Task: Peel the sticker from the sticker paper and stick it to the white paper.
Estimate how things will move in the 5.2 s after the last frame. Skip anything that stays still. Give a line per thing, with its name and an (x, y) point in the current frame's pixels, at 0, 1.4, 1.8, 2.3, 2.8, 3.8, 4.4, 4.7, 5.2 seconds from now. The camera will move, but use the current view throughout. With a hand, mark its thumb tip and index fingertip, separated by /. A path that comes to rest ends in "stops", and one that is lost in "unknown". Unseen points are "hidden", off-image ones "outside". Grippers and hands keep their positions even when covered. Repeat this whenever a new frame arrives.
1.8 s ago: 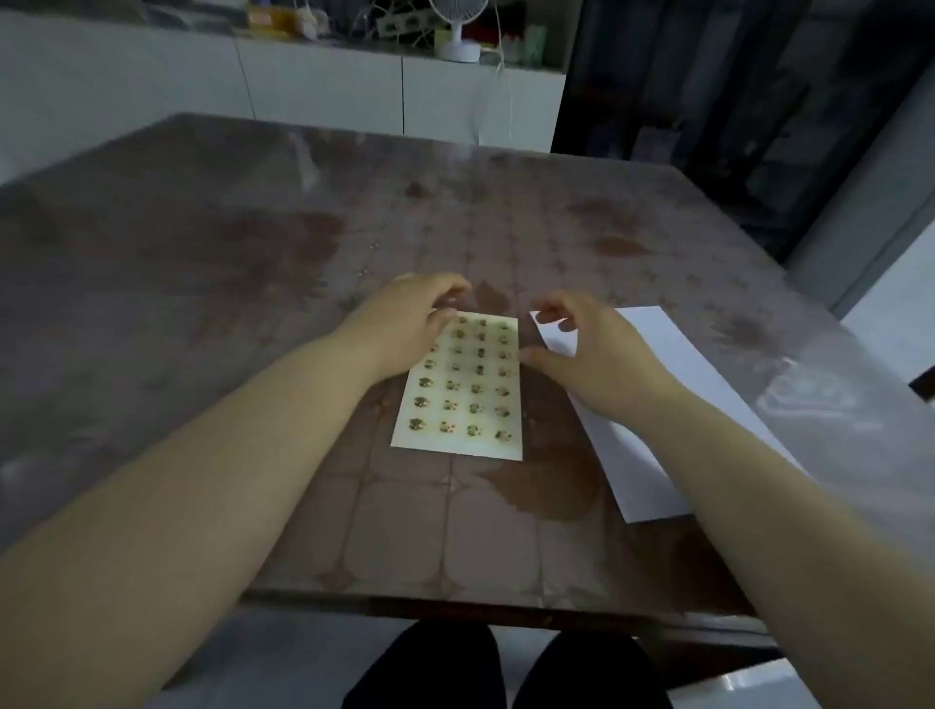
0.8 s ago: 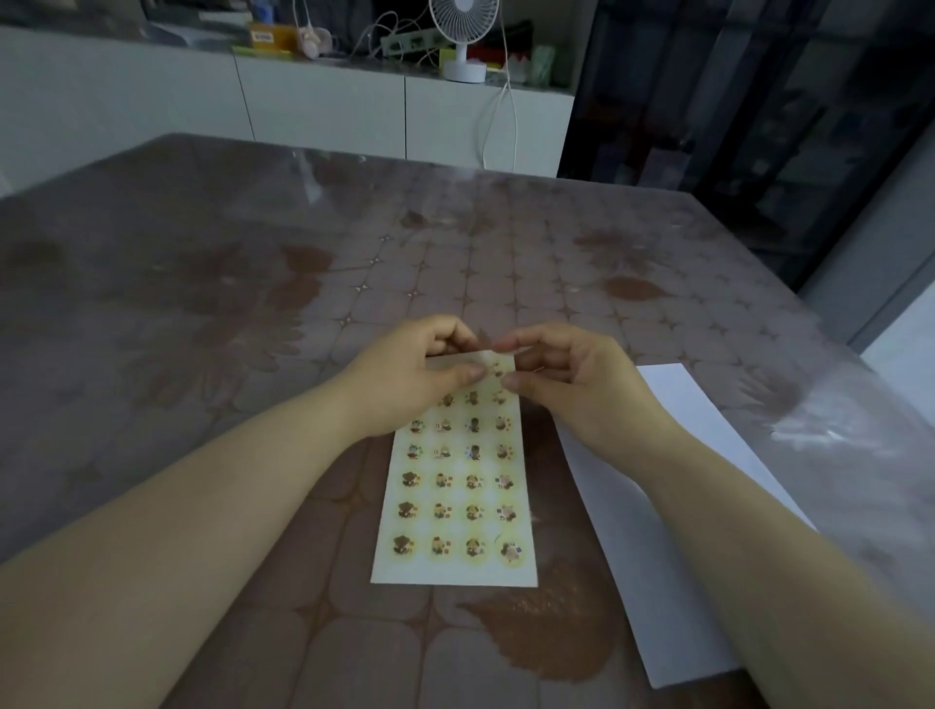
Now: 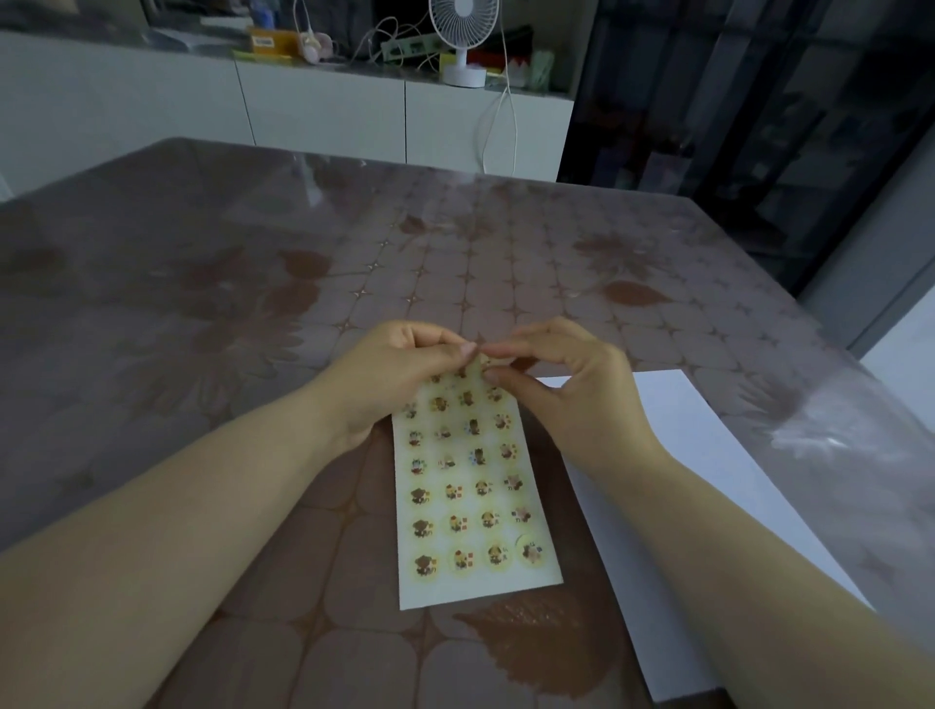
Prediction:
yellow sticker sheet: (467, 475) (457, 441) (467, 467) (474, 472) (483, 480) (471, 427) (480, 442) (483, 444) (504, 445)
round yellow cartoon sticker: (530, 551) (498, 332) (497, 351) (495, 356) (496, 367) (567, 398) (567, 397) (567, 396) hidden
round yellow cartoon sticker: (497, 554) hidden hidden hidden hidden (452, 353) (470, 366) (474, 367) (486, 361)
round yellow cartoon sticker: (463, 558) hidden hidden hidden hidden (475, 355) (492, 369) (498, 369) (510, 361)
round yellow cartoon sticker: (425, 564) hidden hidden hidden hidden (498, 356) (517, 371) (521, 372) hidden
left hand: (479, 349)/(489, 367) (490, 345)/(483, 341) (504, 364)/(511, 364) (512, 352)/(510, 318) (491, 367)/(493, 350) (425, 331)/(437, 320) (445, 349)/(455, 337) (449, 352)/(460, 341) (462, 352)/(474, 333)
right hand: (485, 368)/(479, 335) (516, 343)/(536, 305) (497, 348)/(494, 340) (504, 351)/(492, 352) (496, 377)/(503, 360) (560, 398)/(573, 395) (562, 390)/(573, 395) (562, 390)/(591, 386) (517, 359)/(517, 360)

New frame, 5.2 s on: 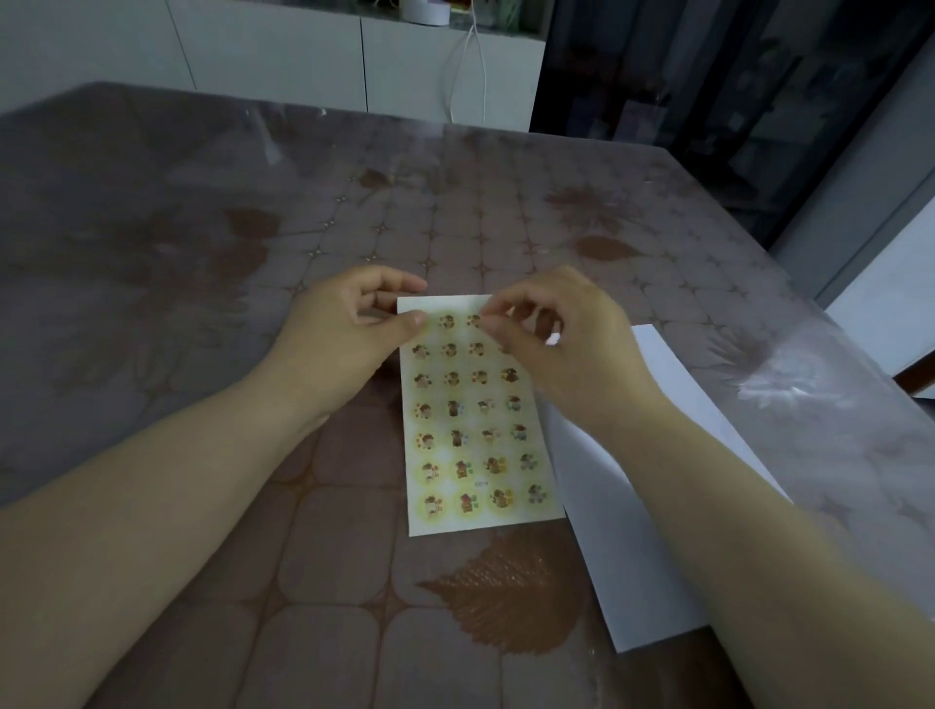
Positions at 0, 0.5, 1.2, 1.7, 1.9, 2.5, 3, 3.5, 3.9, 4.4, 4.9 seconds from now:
yellow sticker sheet: (470, 408) (481, 418) (479, 416) (488, 410) (484, 417) (456, 417) (462, 413) (463, 405) (455, 415) (449, 414) (490, 412)
round yellow cartoon sticker: (447, 320) (460, 327) (458, 326) (464, 320) (462, 332) (461, 325) (471, 316) (472, 306) (471, 317) stops
round yellow cartoon sticker: (473, 320) hidden hidden hidden hidden hidden (495, 324) (497, 314) hidden hidden hidden
left hand: (424, 313)/(435, 291) (440, 314)/(445, 295) (446, 302)/(455, 280) (457, 332)/(443, 277) (454, 361)/(446, 282) (449, 350)/(457, 288) (469, 342)/(479, 326) (465, 341)/(475, 318) (462, 341)/(480, 323) (460, 288)/(481, 322) (463, 297)/(493, 320)
right hand: (481, 318)/(481, 319) (458, 322)/(461, 299) (458, 316)/(452, 302) (452, 325)/(453, 300) (447, 333)/(451, 310) (476, 312)/(468, 294) (494, 322)/(492, 305) (504, 316)/(507, 295) (468, 316)/(469, 287) (459, 323)/(468, 306) (462, 313)/(468, 299)

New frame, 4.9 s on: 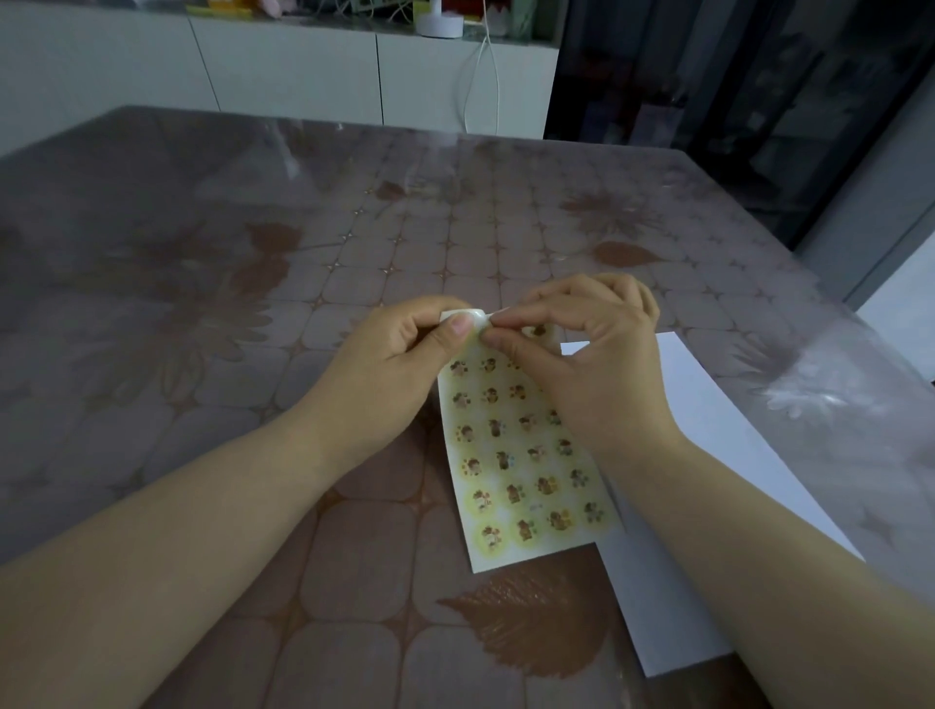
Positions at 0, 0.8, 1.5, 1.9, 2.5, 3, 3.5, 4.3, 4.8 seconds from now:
yellow sticker sheet: (510, 425) (516, 435) (513, 426) (510, 431) (504, 447) (506, 453) (511, 448) (461, 420) (476, 419)
round yellow cartoon sticker: (486, 325) (479, 332) (472, 328) (475, 333) (465, 343) (471, 357) (483, 361) (605, 345) (590, 363)
round yellow cartoon sticker: hidden (508, 332) hidden hidden hidden hidden hidden (470, 335) (478, 334)
left hand: (482, 309)/(513, 332) (469, 312)/(498, 343) (464, 307)/(494, 343) (462, 304)/(489, 345) (461, 314)/(488, 354) (470, 322)/(493, 356) (486, 345)/(508, 340) (431, 313)/(454, 322) (437, 315)/(461, 324)
right hand: (480, 325)/(486, 311) (473, 331)/(478, 302) (480, 317)/(474, 323) (474, 323)/(475, 310) (465, 343)/(463, 334) (464, 357)/(459, 349) (464, 355)/(486, 359) (600, 340)/(603, 348) (585, 356)/(590, 359)

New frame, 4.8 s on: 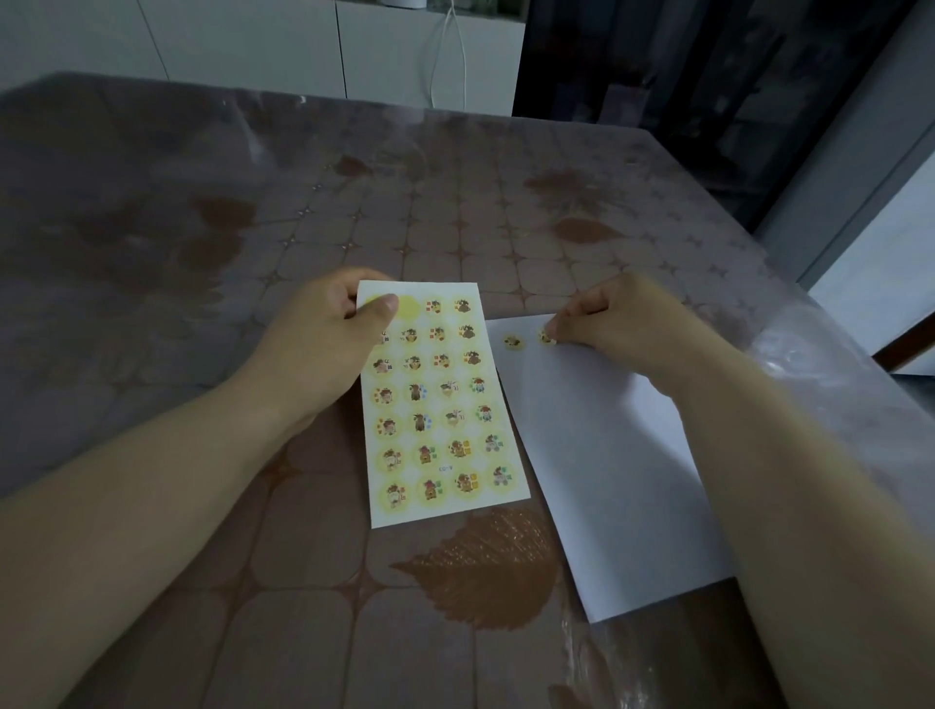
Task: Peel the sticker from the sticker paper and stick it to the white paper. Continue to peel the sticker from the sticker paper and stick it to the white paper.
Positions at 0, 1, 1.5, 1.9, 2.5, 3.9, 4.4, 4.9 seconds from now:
yellow sticker sheet: (434, 392) (438, 412) (412, 379) (404, 367) (419, 382) (476, 398) (473, 395) (479, 401)
white paper sheet: (621, 441) (620, 439) (652, 431) stops
round yellow cartoon sticker: (434, 307) (444, 327) (410, 295) (396, 279) (416, 300) (479, 306) stops
round yellow cartoon sticker: (463, 306) (470, 331) (436, 296) (425, 277) (444, 300) hidden hidden hidden
left hand: (392, 288)/(416, 297) (412, 301)/(437, 264) (364, 274)/(377, 219) (355, 259)/(363, 204) (369, 279)/(380, 232) (471, 295)/(473, 285) (478, 289)/(481, 270) (469, 291)/(476, 277)
right hand: (542, 329)/(548, 332) (544, 320)/(550, 323) (539, 323)/(544, 326) (534, 315)/(544, 322) (535, 329)/(549, 334) (479, 305)/(483, 280) (483, 300)/(485, 274) (484, 307)/(486, 286)

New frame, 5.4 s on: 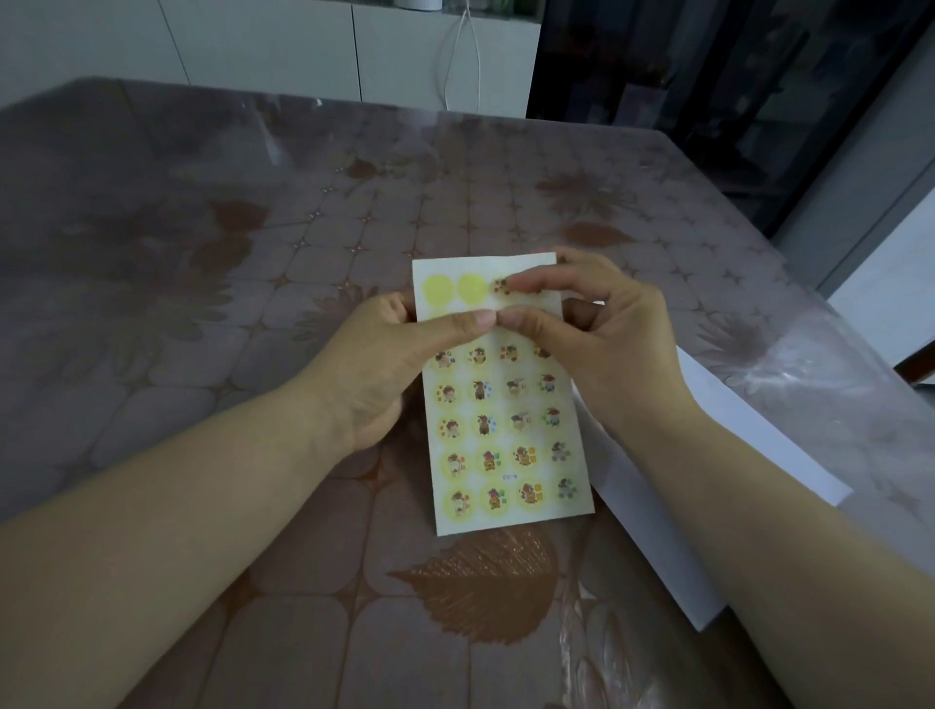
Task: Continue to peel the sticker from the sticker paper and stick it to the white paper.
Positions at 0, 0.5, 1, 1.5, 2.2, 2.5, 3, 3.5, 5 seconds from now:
yellow sticker sheet: (497, 389) (493, 398) (489, 402) (470, 400) (457, 438) stops
white paper sheet: (657, 443) (657, 443) (657, 443) (657, 443) (671, 457) (659, 481) (637, 460) stops
round yellow cartoon sticker: (503, 287) (495, 296) (493, 304) (525, 291) (657, 395) (638, 377) (569, 370) (554, 377) (586, 319)
round yellow cartoon sticker: hidden hidden hidden (520, 311) (478, 341) stops
left hand: (494, 321)/(502, 307) (492, 325)/(503, 309) (498, 323)/(506, 316) (477, 332)/(474, 303) (639, 473)/(641, 369) (616, 488)/(598, 384) (570, 320)/(582, 362) (560, 346)/(551, 327) (533, 354)/(537, 305)
right hand: (498, 308)/(507, 278) (494, 296)/(495, 278) (497, 295)/(493, 294) (534, 283)/(532, 284) (653, 374)/(670, 413) (640, 351)/(647, 379) (587, 347)/(593, 365) (557, 399)/(570, 363) (579, 315)/(585, 325)

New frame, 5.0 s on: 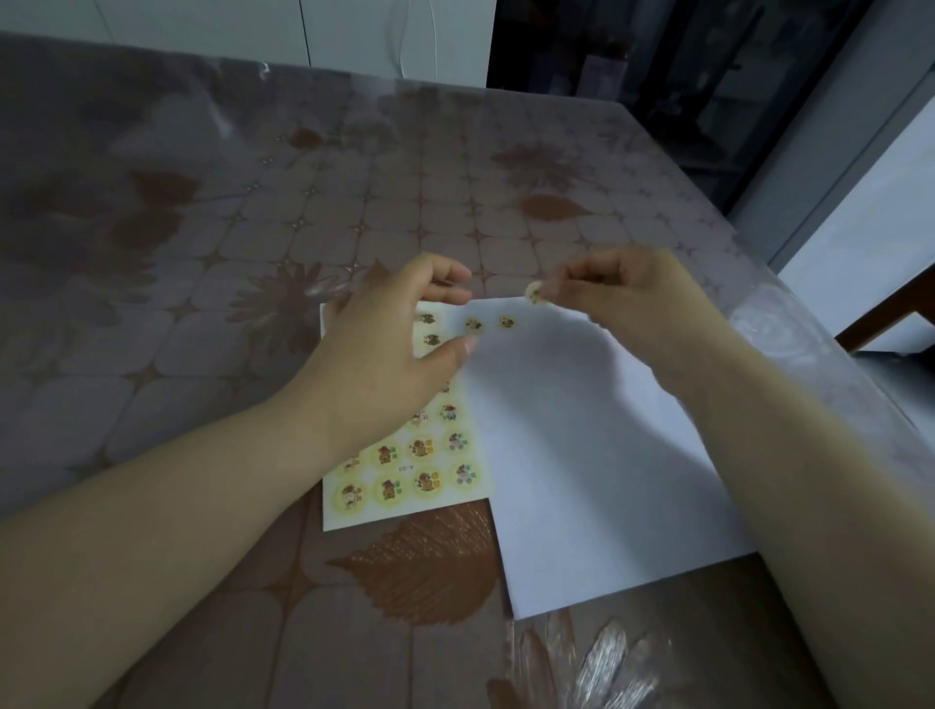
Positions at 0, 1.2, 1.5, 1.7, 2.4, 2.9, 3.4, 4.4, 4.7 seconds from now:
yellow sticker sheet: (406, 418) (406, 418) (401, 403) (402, 403) (403, 401) (413, 401) (417, 401) stops
round yellow cartoon sticker: (536, 292) (539, 320) hidden hidden hidden hidden hidden hidden hidden
round yellow cartoon sticker: (428, 317) (428, 317) (428, 317) (428, 317) (421, 297) (415, 286) (409, 279) (423, 288) (429, 282)
left hand: (480, 329)/(482, 277) (467, 326)/(478, 305) (397, 287)/(411, 257) (434, 329)/(428, 256) (425, 297)/(420, 293) (412, 276)/(418, 292) (406, 273)/(420, 287) (416, 297)/(398, 256) (419, 308)/(421, 247)
right hand: (527, 288)/(535, 298) (559, 277)/(556, 284) (471, 315)/(463, 309) (435, 299)/(434, 285) (421, 302)/(415, 275) (415, 289)/(410, 248) (405, 278)/(401, 257) (417, 279)/(406, 280) (432, 265)/(420, 267)

